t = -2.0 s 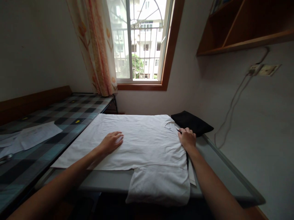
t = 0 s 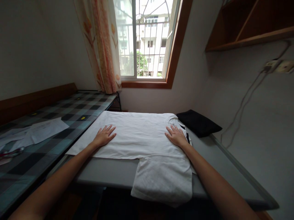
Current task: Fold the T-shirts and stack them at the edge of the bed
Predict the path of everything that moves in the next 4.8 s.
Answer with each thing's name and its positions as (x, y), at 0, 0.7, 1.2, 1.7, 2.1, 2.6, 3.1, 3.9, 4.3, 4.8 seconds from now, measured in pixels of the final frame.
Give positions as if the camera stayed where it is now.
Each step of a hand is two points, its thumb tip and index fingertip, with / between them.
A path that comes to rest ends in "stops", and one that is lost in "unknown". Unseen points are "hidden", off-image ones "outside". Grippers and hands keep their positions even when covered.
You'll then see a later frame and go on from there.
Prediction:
left hand: (115, 134)/(115, 128) (123, 137)/(123, 135) (139, 139)/(139, 140) (132, 137)/(132, 137) (138, 148)/(139, 147) (138, 160)/(143, 160) (140, 174)/(148, 173) (142, 142)/(141, 141) (142, 142)/(139, 135) (134, 141)/(141, 132)
right hand: (166, 134)/(166, 127) (177, 130)/(175, 130) (178, 133)/(176, 133) (178, 134)/(176, 133) (178, 135)/(175, 134) (176, 153)/(174, 151) (191, 176)/(182, 168) (176, 143)/(181, 149) (172, 140)/(176, 144) (172, 144)/(171, 143)

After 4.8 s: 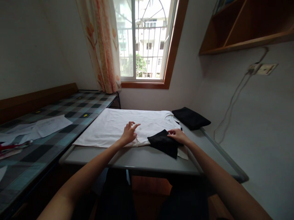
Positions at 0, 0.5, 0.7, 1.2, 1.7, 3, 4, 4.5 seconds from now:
white T-shirt: (136, 128) (135, 127) (135, 127) (135, 126) (134, 127) (135, 128) (134, 130) (133, 133)
left hand: (134, 133)/(140, 126) (140, 138)/(144, 138) (143, 146)/(145, 144) (141, 144)/(144, 145) (141, 146)/(144, 147) (101, 128)/(99, 124) (126, 122)/(126, 119) (125, 127)/(124, 121)
right hand: (167, 135)/(166, 134) (172, 136)/(170, 139) (168, 137)/(172, 138) (171, 138)/(175, 139) (174, 139)/(176, 142) (154, 133)/(153, 129) (162, 125)/(164, 121) (163, 130)/(164, 124)

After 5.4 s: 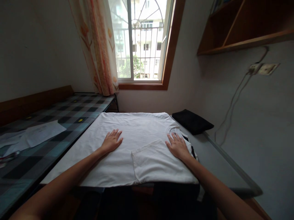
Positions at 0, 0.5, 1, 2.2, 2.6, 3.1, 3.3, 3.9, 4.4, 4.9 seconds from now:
left hand: (122, 139)/(121, 132) (121, 139)/(121, 133) (117, 128)/(115, 124) (116, 129)/(114, 124) unknown
right hand: (167, 142)/(168, 135) (167, 143)/(168, 136) (168, 143)/(168, 136) (165, 136)/(166, 133) (159, 129)/(160, 126) (160, 119)/(160, 118) (161, 116)/(162, 113) (161, 112)/(163, 112) (162, 111)/(163, 113) (162, 116)/(160, 115)

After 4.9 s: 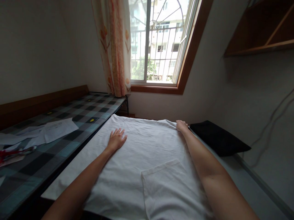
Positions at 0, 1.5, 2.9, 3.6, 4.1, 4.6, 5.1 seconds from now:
left hand: (126, 136)/(124, 130) (126, 136)/(124, 130) (125, 136)/(124, 130) (148, 123)/(147, 122) (156, 121)/(154, 120) unknown

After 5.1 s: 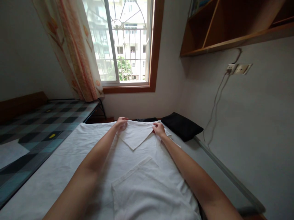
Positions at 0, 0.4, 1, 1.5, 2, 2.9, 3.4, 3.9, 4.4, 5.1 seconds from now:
left hand: (129, 122)/(128, 120) (127, 125)/(129, 119) (127, 126)/(129, 121) (133, 129)/(135, 125) (133, 129)/(134, 127) (144, 142)/(142, 143) (137, 131)/(139, 130) (137, 131)/(135, 124) (137, 131)/(135, 124) (119, 138)/(119, 131)
right hand: (153, 127)/(152, 124) (155, 124)/(153, 121) (155, 123)/(153, 121) (155, 123)/(153, 121) (155, 122)/(153, 120) (156, 122)/(154, 121) (156, 121)/(154, 119) (146, 125)/(145, 123) (138, 133)/(141, 126) (142, 130)/(143, 127)

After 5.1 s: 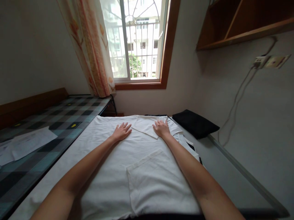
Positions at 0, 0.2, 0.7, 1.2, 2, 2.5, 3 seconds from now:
white T-shirt: (129, 153) (129, 153) (129, 153) (129, 153) (129, 150) (128, 148) (127, 142)
left hand: (131, 130)/(131, 125) (119, 132)/(119, 127) (100, 145)/(102, 138) (75, 175)/(80, 167) (30, 213)/(49, 193) (17, 210)/(20, 206) (31, 163)/(34, 160)
right hand: (153, 125)/(155, 122) (156, 128)/(155, 125) (169, 159)/(169, 160) (182, 207)/(178, 187) (197, 197)/(192, 194) (196, 186)/(190, 175) (190, 163)/(185, 156)

